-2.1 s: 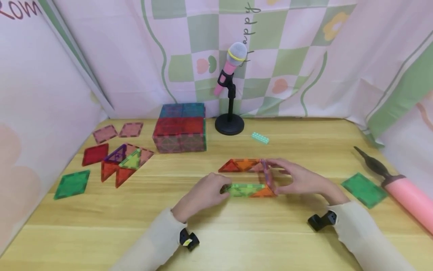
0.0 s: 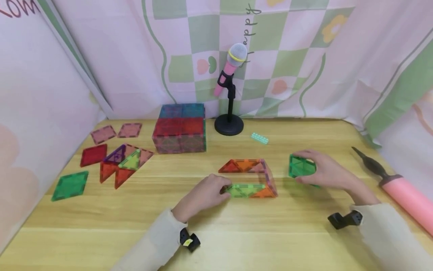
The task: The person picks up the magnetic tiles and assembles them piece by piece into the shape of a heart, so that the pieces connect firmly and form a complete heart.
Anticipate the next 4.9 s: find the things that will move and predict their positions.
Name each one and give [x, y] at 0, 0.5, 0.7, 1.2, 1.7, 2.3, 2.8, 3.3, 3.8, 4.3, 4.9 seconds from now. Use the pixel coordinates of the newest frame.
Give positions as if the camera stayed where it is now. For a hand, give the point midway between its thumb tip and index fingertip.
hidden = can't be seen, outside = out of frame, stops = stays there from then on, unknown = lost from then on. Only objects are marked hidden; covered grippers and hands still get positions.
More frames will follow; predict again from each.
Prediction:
green square tile: [303, 168] [262, 164] [252, 168] [249, 171] stops
green square tile: [70, 185] [70, 185] [70, 185] [70, 185] [70, 185] [70, 185] [70, 185] [77, 185] [76, 184] [84, 192] [119, 197]
left hand: [236, 194] [236, 195] [236, 194] [236, 194] [236, 195] [209, 191] [133, 197] [94, 188] [90, 184] [99, 188] [137, 193]
right hand: [303, 167] [265, 164] [253, 167] [256, 170] [269, 173] stops

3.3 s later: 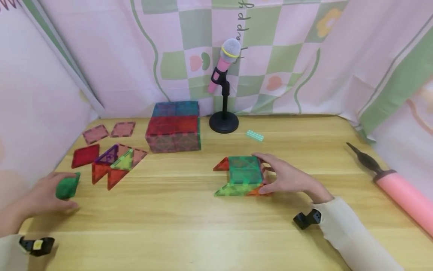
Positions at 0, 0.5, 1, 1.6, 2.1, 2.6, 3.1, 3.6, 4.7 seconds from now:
green square tile: [68, 187] [67, 186] [75, 194] [109, 199] [162, 179] [206, 176] [221, 175] [222, 175] [222, 170]
left hand: [86, 189] [82, 185] [91, 189] [129, 194] [177, 176] [220, 173] [235, 172] [236, 173] [233, 165]

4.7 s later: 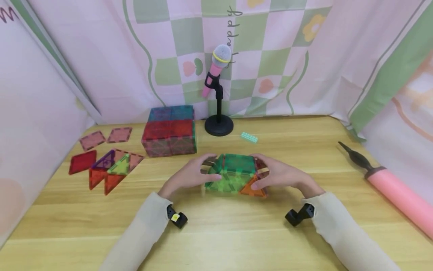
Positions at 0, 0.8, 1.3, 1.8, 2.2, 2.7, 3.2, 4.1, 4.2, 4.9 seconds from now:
green and orange trapezoid of triangle tiles: [236, 183] [237, 157] [249, 156] [253, 156] [258, 153] [260, 153] [260, 152] [255, 150] [253, 150] [234, 146]
red, orange and pink trapezoid of triangle tiles: hidden hidden [257, 185] [257, 186] [257, 182] [254, 171] [253, 170] [246, 167] [245, 167] [226, 163]
pink square tile: [261, 173] [259, 172] [266, 179] [266, 182] [269, 179] [268, 178] [266, 178] [259, 176] [257, 176] [237, 173]
green square tile: [215, 170] [215, 160] [226, 154] hidden hidden hidden hidden hidden hidden hidden
red and blue magnetic tile box: [170, 131] [170, 131] [170, 131] [170, 131] [170, 131] [170, 131] [170, 131] [174, 136] [175, 137] [186, 152]
left hand: [228, 166] [240, 166] [253, 163] [258, 161] [261, 159] [236, 150] [159, 130] [162, 134] [163, 135] [172, 152]
right hand: [259, 170] [260, 164] [268, 169] [272, 160] [278, 155] [279, 155] [279, 157] [272, 154] [270, 154] [250, 150]

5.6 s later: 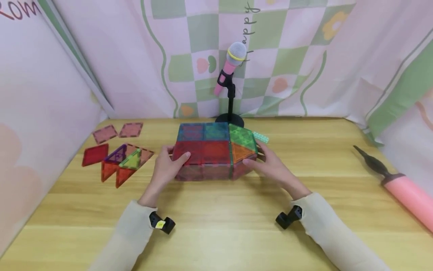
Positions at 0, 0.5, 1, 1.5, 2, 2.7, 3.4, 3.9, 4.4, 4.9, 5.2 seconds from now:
red, green and pink trapezoid of triangle tiles: hidden hidden hidden hidden hidden [132, 160] [147, 183] [187, 190] [229, 187] [235, 186] [234, 186]
left hand: [191, 150] [192, 145] [191, 144] [190, 142] [166, 146] [137, 161] [151, 187] [191, 195] [232, 190] [230, 184] [190, 182]
right hand: [257, 148] [260, 146] [259, 146] [258, 146] [259, 145] [260, 147] [266, 168] [255, 182] [245, 188] [252, 186] [253, 186]

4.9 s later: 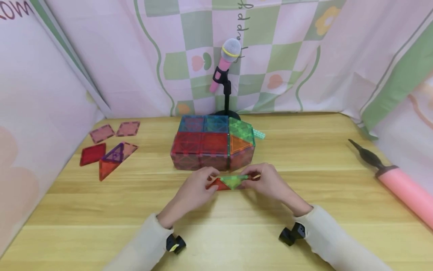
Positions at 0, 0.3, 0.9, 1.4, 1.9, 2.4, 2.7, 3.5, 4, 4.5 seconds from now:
red square tile: [93, 154] [93, 154] [93, 154] [94, 152] [94, 153] [82, 148] [80, 145] [151, 171] [192, 187] [208, 189]
left hand: [227, 180] [187, 179] [106, 167] [99, 155] [103, 155] [93, 156] [91, 148] [163, 172] [204, 185] [219, 188]

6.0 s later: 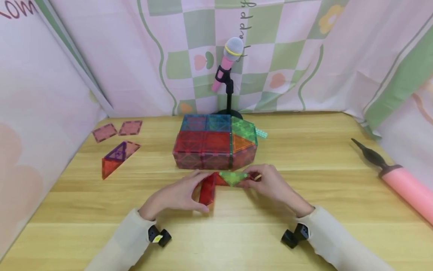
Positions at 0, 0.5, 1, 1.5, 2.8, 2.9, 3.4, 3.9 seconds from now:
red square tile: [208, 190] [196, 189] [206, 189] stops
orange, purple and pink trapezoid of triangle tiles: [118, 154] [118, 154] [118, 154] [118, 154] [176, 157] [196, 161] [258, 198] [247, 207]
left hand: [221, 190] [218, 190] [170, 163] [124, 146] [182, 159] [201, 163] [263, 196] [248, 205]

